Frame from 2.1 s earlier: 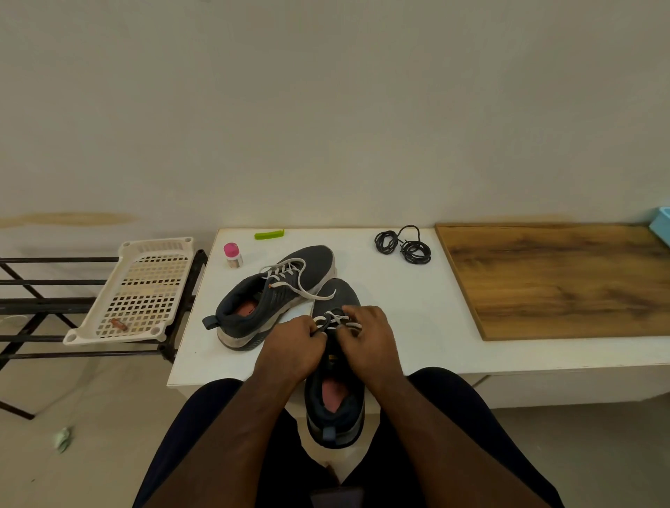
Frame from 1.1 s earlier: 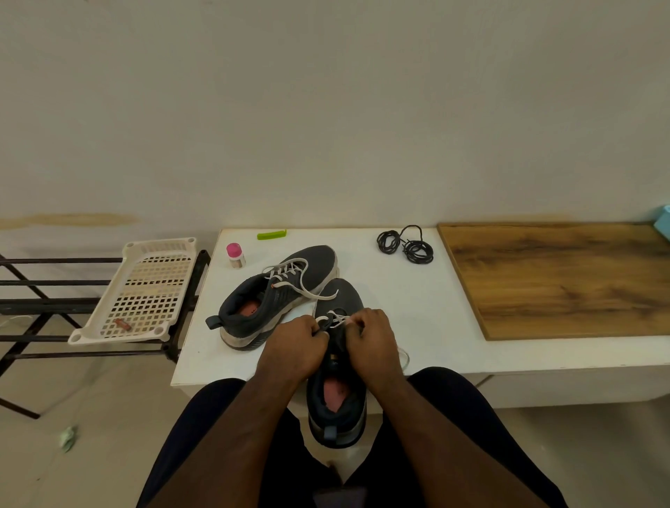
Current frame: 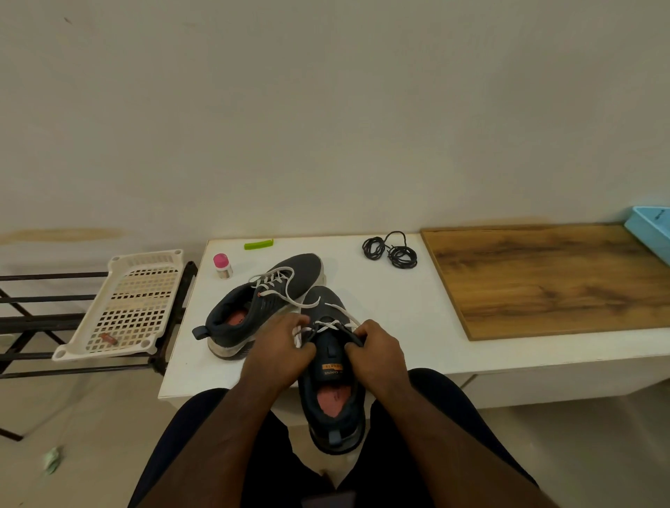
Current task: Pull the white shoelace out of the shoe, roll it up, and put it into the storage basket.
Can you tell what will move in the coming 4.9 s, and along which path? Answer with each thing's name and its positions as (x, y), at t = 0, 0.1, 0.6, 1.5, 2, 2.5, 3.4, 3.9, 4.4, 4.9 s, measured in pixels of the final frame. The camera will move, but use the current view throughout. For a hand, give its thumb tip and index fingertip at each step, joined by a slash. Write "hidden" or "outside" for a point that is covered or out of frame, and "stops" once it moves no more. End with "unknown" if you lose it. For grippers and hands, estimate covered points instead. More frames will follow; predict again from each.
left hand: (311, 344)/(311, 323) (317, 338)/(320, 312) (326, 330)/(328, 327) (315, 320)/(319, 318) (324, 329)/(325, 324) (322, 331)/(324, 318) (319, 332)/(322, 323) (313, 327)/(313, 309) (328, 332)/(326, 327) (327, 331)/(322, 314)
right hand: (352, 344)/(356, 342) (349, 345)/(354, 342) (342, 340)/(349, 340) stops

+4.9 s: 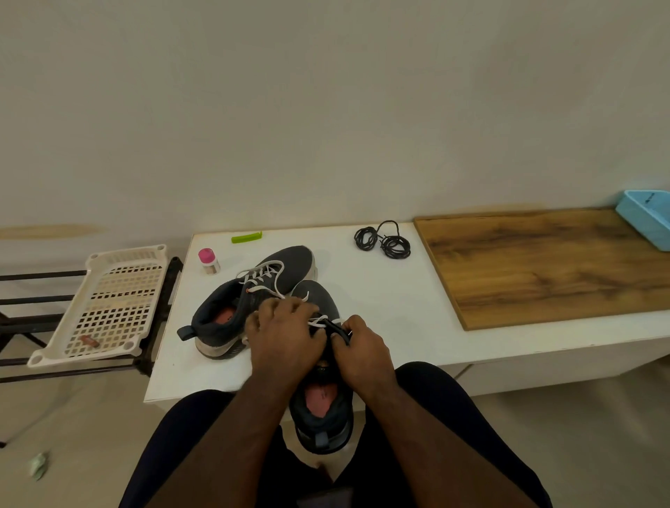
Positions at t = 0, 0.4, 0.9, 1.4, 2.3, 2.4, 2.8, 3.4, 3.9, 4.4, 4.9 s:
left hand: (319, 327)/(314, 309) (294, 312)/(290, 313) (314, 326)/(311, 324) (311, 322)/(302, 300) (303, 334)/(294, 336) (301, 328)/(293, 335) stops
right hand: (335, 332)/(341, 334) (334, 331)/(341, 334) (334, 332)/(342, 335) (336, 332)/(344, 336) (327, 323)/(319, 312) (318, 326)/(312, 312) (332, 316)/(329, 308) (318, 326)/(317, 322) (325, 321)/(323, 323) (337, 317)/(335, 312) (324, 323)/(323, 311)

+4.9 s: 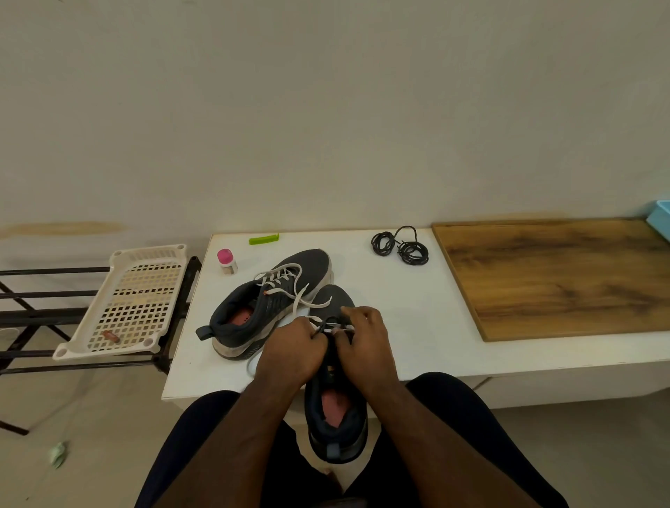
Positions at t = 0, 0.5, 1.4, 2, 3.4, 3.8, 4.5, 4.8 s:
white shoelace: (330, 326) (324, 325) (330, 325) (349, 323) (362, 309) (363, 299) (357, 318) (363, 299)
left hand: (316, 328)/(312, 338) (316, 329)/(310, 337) (315, 331)/(310, 339) (328, 329)/(325, 317) (334, 340)/(344, 334) stops
right hand: (341, 329)/(340, 316) (337, 329)/(334, 330) (350, 326)/(346, 328) (360, 325)/(354, 324) (360, 310)/(358, 309) (353, 313)/(350, 313) (351, 321)/(348, 325) (357, 309)/(357, 310)

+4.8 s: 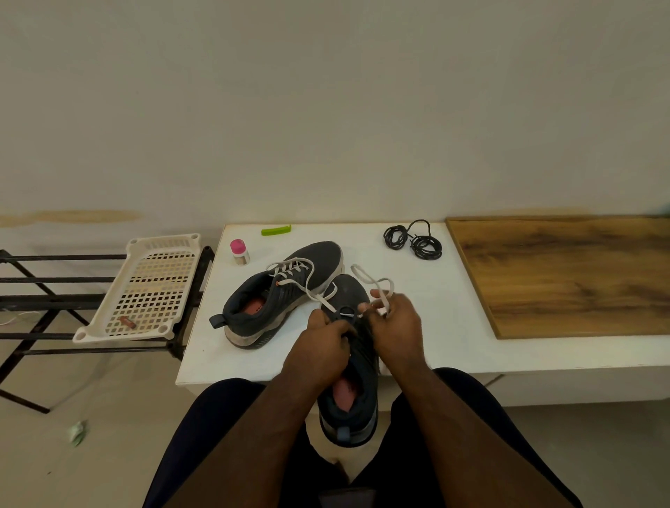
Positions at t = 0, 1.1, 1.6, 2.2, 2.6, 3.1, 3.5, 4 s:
dark grey sneaker: (353, 363) (354, 363) (353, 338) stops
white shoelace: (376, 292) (371, 300) (378, 300) (368, 302) (375, 328) (354, 315) (381, 285) (389, 244)
left hand: (344, 331)/(353, 325) (343, 332)/(353, 326) (342, 305)/(343, 292) (337, 299)/(333, 300) (334, 295)/(338, 296) (345, 259)/(361, 271) (375, 281)/(379, 300) (371, 266)/(387, 288)
right hand: (369, 302)/(369, 303) (377, 298)/(373, 299) (379, 288)/(370, 286) (375, 289)/(385, 291) (363, 296)/(349, 304) (360, 272)/(342, 287) (399, 246)/(387, 261) (412, 204)/(385, 201)

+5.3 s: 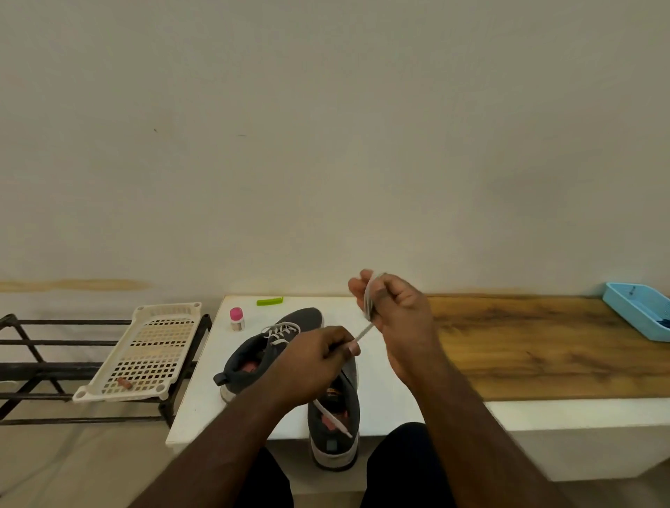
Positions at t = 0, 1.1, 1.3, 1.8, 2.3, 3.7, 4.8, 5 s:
dark grey sneaker: (333, 398) (333, 398) (333, 398) (333, 398) (333, 398) (331, 391) (267, 358) (267, 358)
white shoelace: (370, 306) (347, 348) (340, 348) (341, 363) (376, 365) (393, 363) stops
dark grey sneaker: (264, 350) (264, 350) (264, 350) (264, 350) (264, 350) (272, 350) (305, 335) (325, 366)
white shoelace: (282, 333) (282, 333) (282, 333) (282, 333) (282, 333) (282, 333) (313, 309) (329, 339)
left hand: (354, 337)/(358, 347) (332, 326)/(346, 324) (334, 331)/(350, 324) (329, 339)/(332, 349) (348, 343)/(348, 345) (253, 363)/(241, 346) (283, 341)/(277, 339) (313, 375)/(305, 375)
right hand: (371, 287)/(355, 291) (346, 316)/(339, 346) (345, 313)/(349, 345) (353, 328)/(335, 345) (381, 363)/(378, 361) (334, 391)/(347, 373) (339, 330)/(329, 339) (339, 361)/(340, 362)

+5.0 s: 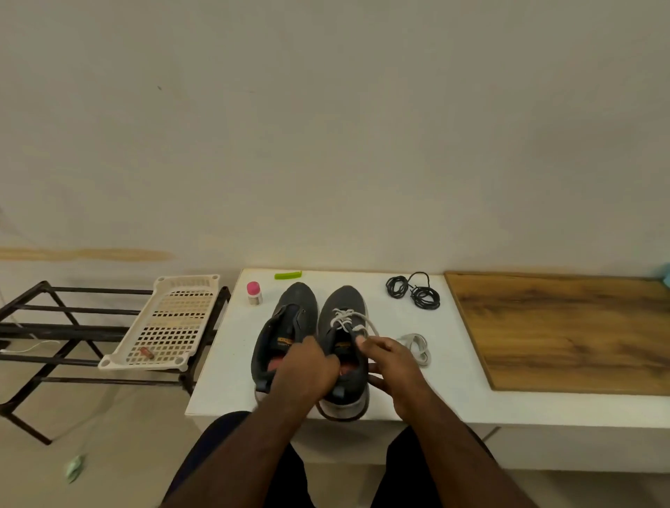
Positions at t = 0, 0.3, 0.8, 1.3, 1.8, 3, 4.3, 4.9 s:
dark grey sneaker: (342, 352) (346, 370) (349, 369) (352, 361) (352, 361) (347, 382) stops
white shoelace: (348, 320) (350, 343) (348, 342) (344, 334) (343, 334) (344, 354) stops
left hand: (330, 358)/(321, 357) (338, 381)/(324, 375) (345, 357)/(347, 352) (320, 330)/(320, 329) (316, 337)/(305, 312) (329, 355)/(336, 349) (344, 361)/(346, 358) (327, 347)/(330, 346)
right hand: (358, 345)/(359, 346) (351, 376)/(363, 365) (362, 348)/(367, 330) (362, 328)/(362, 304) (364, 321)/(347, 300) (356, 378)/(376, 354) (352, 382)/(371, 358) (350, 382)/(369, 358)

